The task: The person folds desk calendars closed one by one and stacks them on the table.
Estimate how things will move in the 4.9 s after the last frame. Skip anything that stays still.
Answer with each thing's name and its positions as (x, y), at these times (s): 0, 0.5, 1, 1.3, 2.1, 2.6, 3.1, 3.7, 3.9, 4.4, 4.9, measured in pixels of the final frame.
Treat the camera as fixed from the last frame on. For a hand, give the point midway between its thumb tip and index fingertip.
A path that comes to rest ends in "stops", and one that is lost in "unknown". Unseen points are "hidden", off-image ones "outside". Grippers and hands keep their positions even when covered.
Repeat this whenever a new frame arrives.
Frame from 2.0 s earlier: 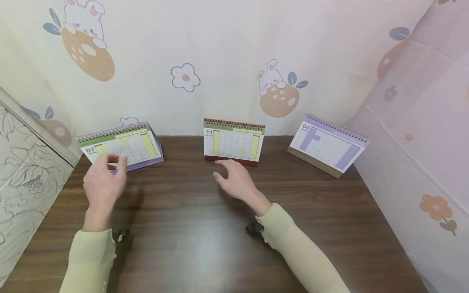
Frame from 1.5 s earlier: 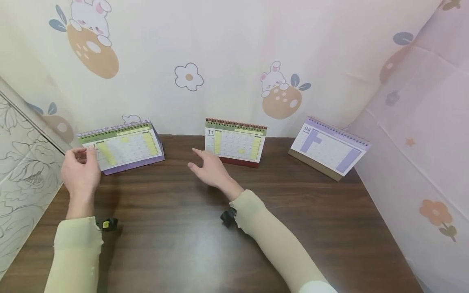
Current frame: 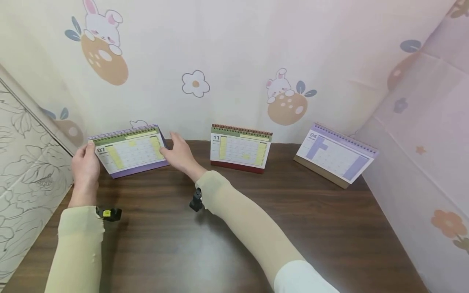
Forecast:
left hand: (97, 141) (102, 142) (96, 142) (97, 140) (96, 138) (99, 136) (95, 134) (92, 137) (91, 138) (90, 138) (85, 141)
right hand: (171, 139) (165, 142) (161, 136) (163, 134) (162, 131) (161, 127) (161, 125) (161, 127) stops

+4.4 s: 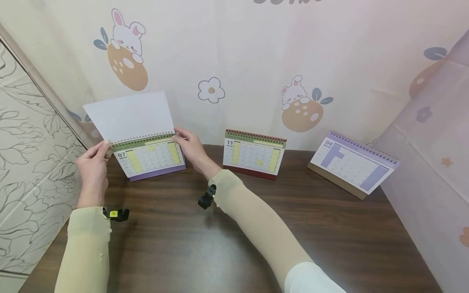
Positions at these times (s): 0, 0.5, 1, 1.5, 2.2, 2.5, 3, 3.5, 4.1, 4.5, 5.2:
purple 2027 desk calendar: (147, 151) (147, 154) (147, 158) (149, 158) (148, 156) (148, 156) (148, 157) (147, 159) (153, 163) (167, 168) (203, 176)
left hand: (112, 140) (107, 142) (115, 144) (118, 148) (117, 147) (118, 145) (123, 145) (123, 146) (129, 151) (142, 154) (180, 164)
right hand: (179, 131) (180, 132) (181, 135) (181, 142) (185, 146) (183, 145) (180, 146) (179, 151) (187, 155) (203, 159) (240, 171)

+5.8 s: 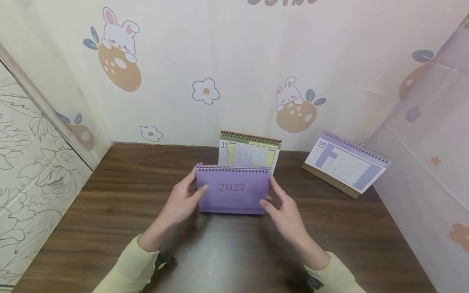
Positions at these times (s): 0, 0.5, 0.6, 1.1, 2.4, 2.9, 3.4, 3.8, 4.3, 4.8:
purple 2027 desk calendar: (232, 190) (240, 195) stops
left hand: (209, 175) (216, 176) (215, 176) (212, 185) (214, 196) (214, 197) (213, 196) (213, 194) (213, 188) (214, 185)
right hand: (272, 188) (286, 192) (287, 190) (284, 190) (281, 199) (281, 199) (282, 200) (284, 199) (284, 192) (282, 190)

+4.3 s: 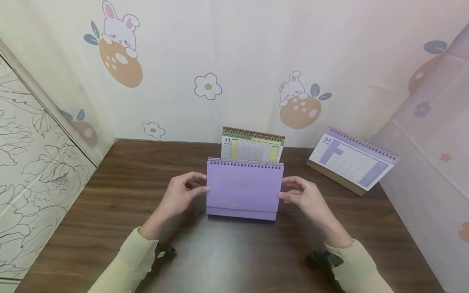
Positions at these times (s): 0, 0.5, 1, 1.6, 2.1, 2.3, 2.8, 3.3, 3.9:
purple 2027 desk calendar: (243, 190) (243, 192) (242, 198) (242, 205) (241, 210) (240, 213) stops
left hand: (215, 185) (217, 183) (217, 186) (220, 194) (219, 200) (219, 202) (213, 199) (216, 198) (232, 211)
right hand: (287, 189) (286, 187) (283, 190) (280, 198) (276, 206) (275, 208) (279, 204) (279, 205) (267, 213)

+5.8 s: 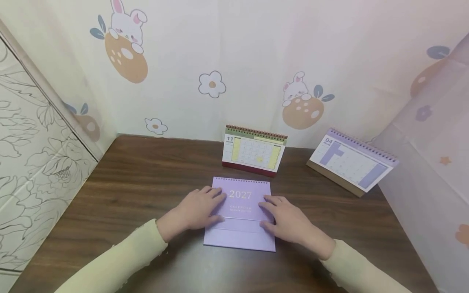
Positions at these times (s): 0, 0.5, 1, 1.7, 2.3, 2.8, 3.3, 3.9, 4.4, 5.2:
purple 2027 desk calendar: (240, 212) (240, 213) (240, 214) (239, 214) (228, 216) (204, 210) (177, 208) (159, 207) (152, 204) (151, 206)
left hand: (231, 207) (216, 204) (218, 208) (216, 209) (202, 210) (179, 206) (153, 204) (134, 201) (129, 202) (126, 196)
right hand: (268, 216) (278, 214) (277, 218) (277, 217) (266, 220) (244, 215) (216, 213) (195, 210) (189, 207) (192, 203)

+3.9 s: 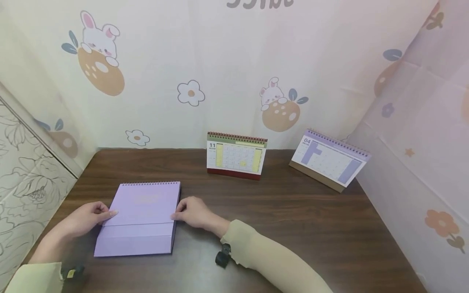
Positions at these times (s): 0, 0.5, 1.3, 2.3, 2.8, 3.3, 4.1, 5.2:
purple 2027 desk calendar: (142, 218) (135, 217) (134, 218) (129, 218) stops
left hand: (115, 215) (111, 216) (108, 210) (185, 175) (208, 153) (215, 150) stops
right hand: (180, 218) (174, 216) (177, 212) (220, 178) (258, 161) (277, 152) (271, 154) (273, 150)

